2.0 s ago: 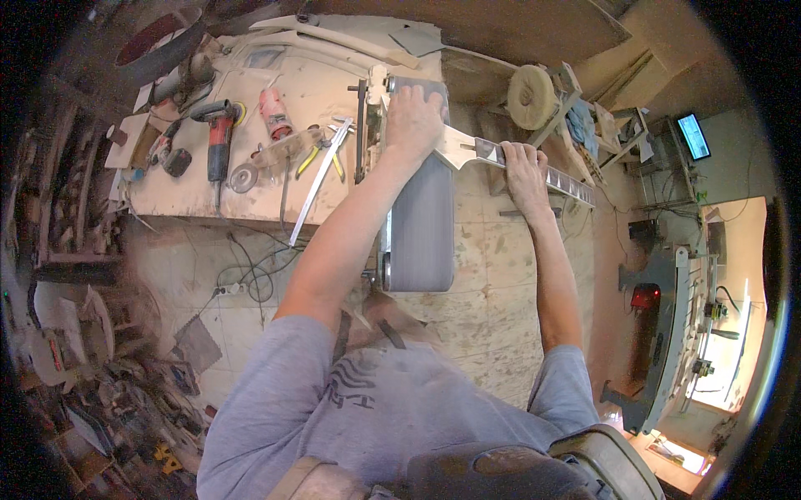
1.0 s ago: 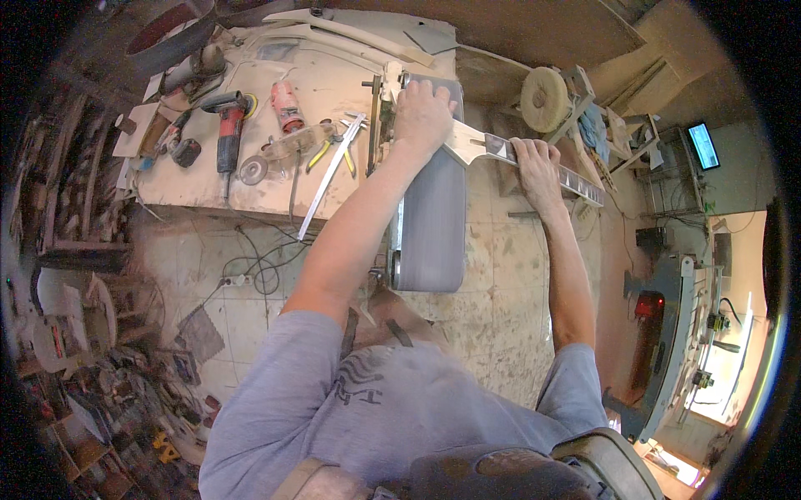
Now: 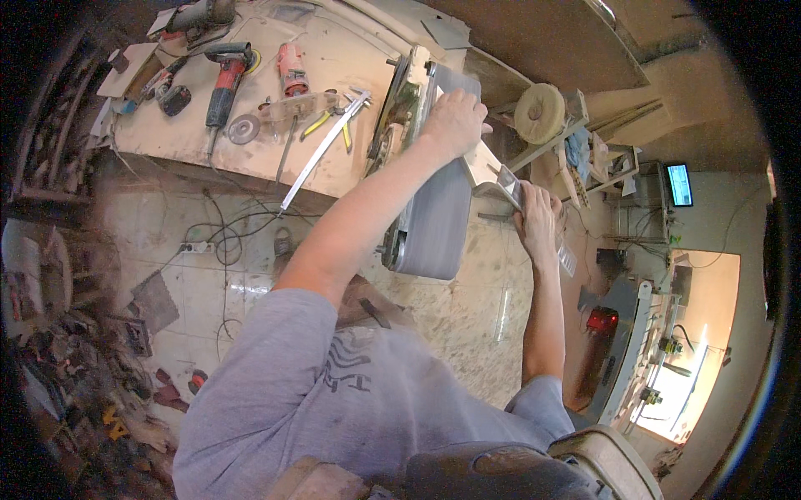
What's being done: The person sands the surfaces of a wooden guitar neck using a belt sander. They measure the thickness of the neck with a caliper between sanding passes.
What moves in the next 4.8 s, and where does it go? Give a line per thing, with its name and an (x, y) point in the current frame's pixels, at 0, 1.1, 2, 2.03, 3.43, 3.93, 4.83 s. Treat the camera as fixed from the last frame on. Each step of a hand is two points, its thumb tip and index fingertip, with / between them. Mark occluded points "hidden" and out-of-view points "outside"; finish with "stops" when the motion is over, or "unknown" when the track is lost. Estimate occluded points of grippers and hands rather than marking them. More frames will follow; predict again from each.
wooden guitar neck: (518, 194) (519, 168) (516, 192) (517, 196) (469, 314) (311, 332) (327, 334)
left hand: (487, 128)/(474, 116) (459, 121)/(452, 109) (461, 128)/(458, 121) (464, 132)/(461, 125) (393, 109)/(404, 118) (211, 151)/(273, 130) (309, 203)/(339, 209)
right hand: (521, 212)/(523, 182) (523, 177)/(521, 157) (521, 208)/(524, 183) (521, 214)/(525, 188) (452, 316)/(465, 296) (310, 328)/(314, 317) (316, 341)/(310, 339)

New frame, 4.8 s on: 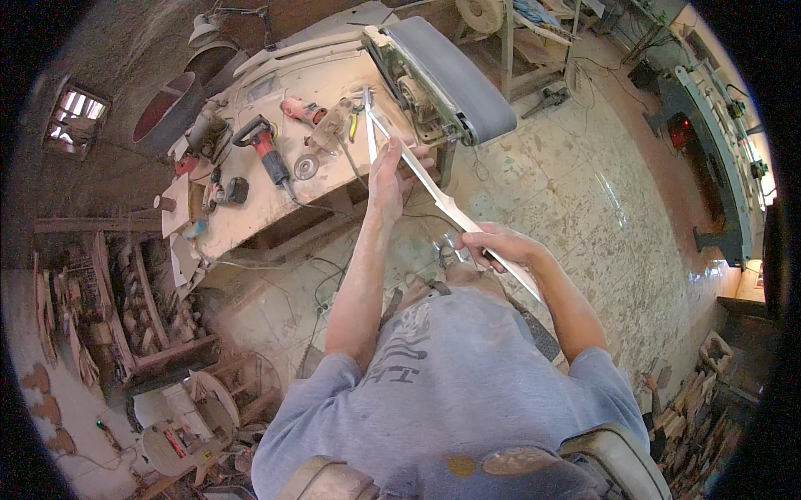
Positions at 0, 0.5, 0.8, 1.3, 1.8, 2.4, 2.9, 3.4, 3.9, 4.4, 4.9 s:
wooden guitar neck: (468, 226) (443, 218) (384, 177) (278, 153) (245, 199) (254, 235) (327, 259) (390, 283) (395, 305) (386, 309) (376, 303)
long steel caliper: (372, 140) (372, 140) (372, 140) (377, 136) (388, 148) (396, 133) (467, 267) (516, 343) (527, 358) (519, 349) (510, 346)
left hand: (387, 139)/(411, 140) (396, 208)/(428, 211) (422, 214)/(430, 212) (292, 180)/(304, 188) (254, 227)/(259, 245) (251, 270)/(254, 282) (302, 290)/(299, 291) (346, 304)/(337, 305) (345, 323)/(335, 324) (340, 333)/(336, 332) (329, 330)/(324, 330)
right hand: (464, 237)/(461, 249) (435, 226)/(437, 235) (353, 160)/(349, 179) (337, 122)/(346, 129) (371, 139)/(391, 130) (380, 135)/(388, 135) (443, 257)/(468, 251) (515, 355)/(533, 354) (526, 358)/(547, 352) (520, 331)/(537, 325) (508, 320)/(524, 318)

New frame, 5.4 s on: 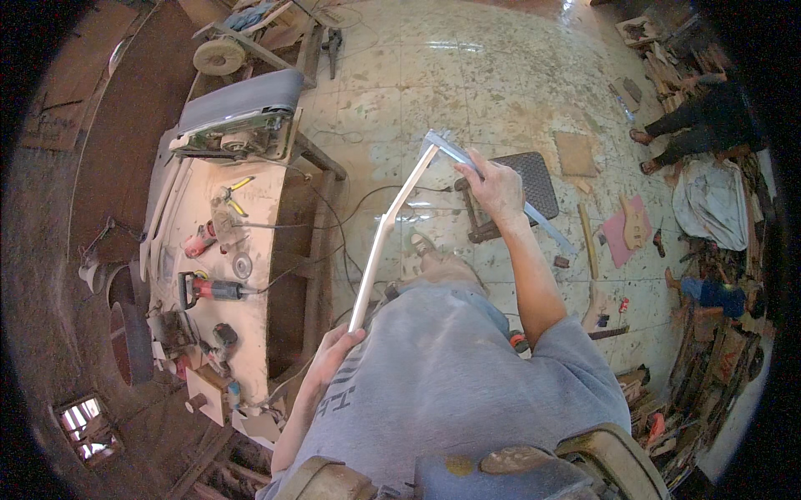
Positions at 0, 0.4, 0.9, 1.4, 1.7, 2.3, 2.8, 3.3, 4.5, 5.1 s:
wooden guitar neck: (370, 272) (377, 274) (361, 255) (376, 269) (377, 269) (375, 271) (374, 273) (377, 275) (370, 282) (358, 285)
long steel caliper: (496, 185) (505, 188) (513, 164) (497, 166) (497, 164) (496, 166) (498, 167) (496, 178) (484, 208) (460, 210)
left hand: (362, 331)/(366, 337) (366, 334)/(367, 341) (361, 332)/(347, 316) (355, 328)/(347, 312) (354, 330)/(345, 311) (353, 329)/(343, 308) (351, 331)/(342, 309) (351, 334)/(343, 310) (350, 337)/(341, 313) (340, 341)/(332, 319)
right hand: (460, 167)/(470, 153) (466, 169)/(479, 153) (497, 152)/(505, 130) (457, 161)/(451, 134) (452, 159)/(444, 135) (448, 162)/(449, 140) (452, 163)/(453, 138) (454, 172)/(451, 150) (433, 203)/(437, 179) (408, 210)/(414, 185)

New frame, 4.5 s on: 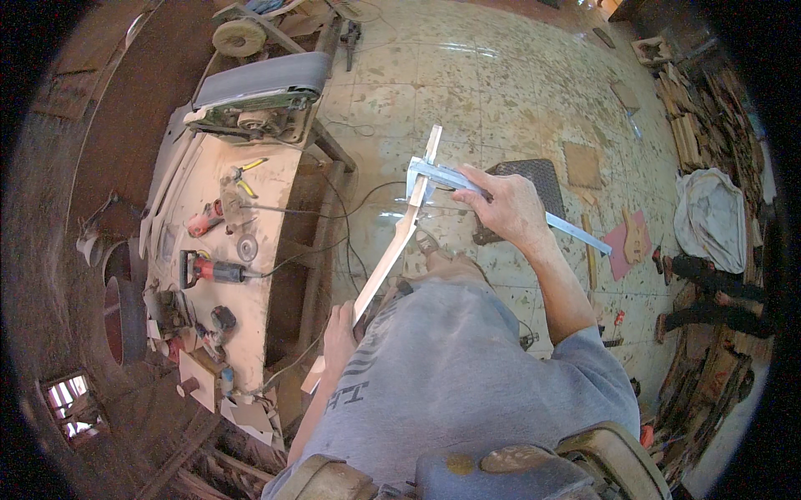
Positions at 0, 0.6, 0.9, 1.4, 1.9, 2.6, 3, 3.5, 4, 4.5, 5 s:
wooden guitar neck: (382, 271) (369, 274) (361, 279) (361, 295) (358, 300) (355, 313) (354, 320) (339, 328) (307, 296) (290, 239) (281, 158)
long steel caliper: (507, 203) (487, 202) (470, 201) (478, 159) (488, 161) (479, 169) (461, 173) (398, 166) (285, 183) (258, 164) (258, 164)
left hand: (357, 326)/(350, 301) (347, 330)/(340, 306) (341, 334)/(334, 310) (338, 346)/(328, 325) (341, 347)/(330, 327) (344, 350)/(333, 333) (342, 353)/(334, 334) (339, 357)/(326, 345) (327, 324)/(311, 323) (354, 287)/(339, 284) (265, 138)/(289, 161)
right hand: (458, 194)/(462, 172) (434, 198)/(439, 175) (417, 203)/(422, 179) (425, 158)/(432, 133) (428, 157)/(434, 136) (414, 172)/(421, 145) (397, 180)/(402, 150) (359, 165)/(365, 151) (268, 179)/(265, 177) (226, 121)/(214, 110) (258, 66)/(261, 63)

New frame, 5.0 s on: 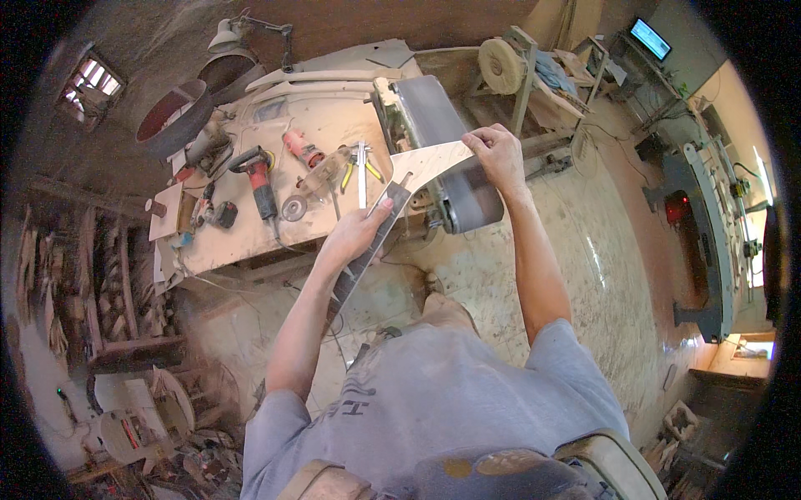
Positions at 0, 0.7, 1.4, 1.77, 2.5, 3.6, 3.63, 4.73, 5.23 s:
wooden guitar neck: (376, 229) (388, 209) (369, 182) (362, 179) (360, 182) (364, 163) (364, 162) (369, 177) (368, 183)
left hand: (387, 203)/(379, 235) (400, 164)/(401, 199) (420, 135)/(407, 162) (408, 133)/(396, 159) (402, 133)/(394, 159) (424, 126)/(408, 153) (424, 127)/(408, 153) (415, 130)/(405, 156) (422, 140)/(406, 171)
right hand: (464, 140)/(470, 138) (465, 128)/(471, 130) (468, 126)/(476, 132) (457, 122)/(465, 127) (448, 117)/(456, 118) (468, 124)/(476, 129) (468, 124)/(477, 129) (460, 118)/(469, 120) (471, 135)/(480, 140)

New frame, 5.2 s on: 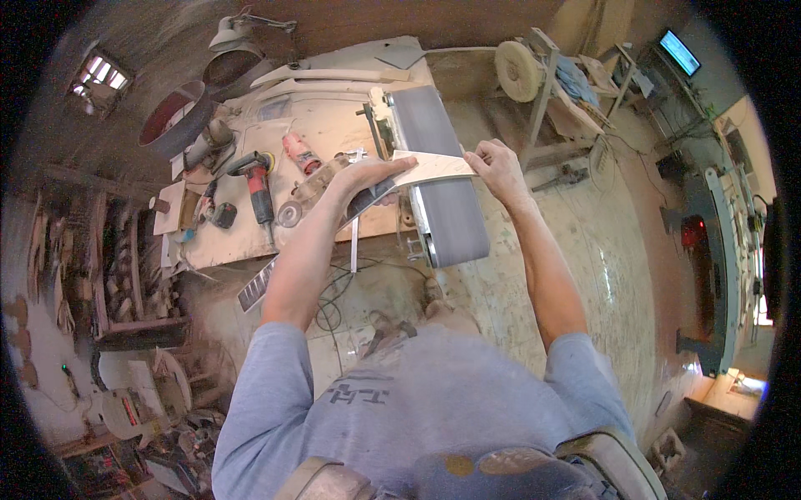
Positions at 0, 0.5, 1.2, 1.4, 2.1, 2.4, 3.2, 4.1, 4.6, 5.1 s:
wooden guitar neck: (357, 203) (350, 272) (524, 302) (536, 248) (516, 173) (514, 164) (513, 155) (515, 164) (519, 183) (546, 215)
left hand: (415, 161)/(397, 191) (396, 260)/(384, 251) (516, 320)/(520, 275) (459, 202)/(469, 182) (471, 140)/(453, 140) (464, 132)/(450, 131) (453, 126)/(442, 123) (458, 128)/(445, 121) (462, 141)/(450, 132) (391, 169)/(384, 150)
right hand: (470, 157)/(480, 162) (499, 210)/(492, 209) (501, 283)/(529, 261) (526, 252)/(537, 223) (516, 180)/(502, 156) (511, 173)/(503, 151) (507, 159)/(501, 144) (510, 162)/(506, 152) (513, 189)/(511, 171) (535, 232)/(528, 203)

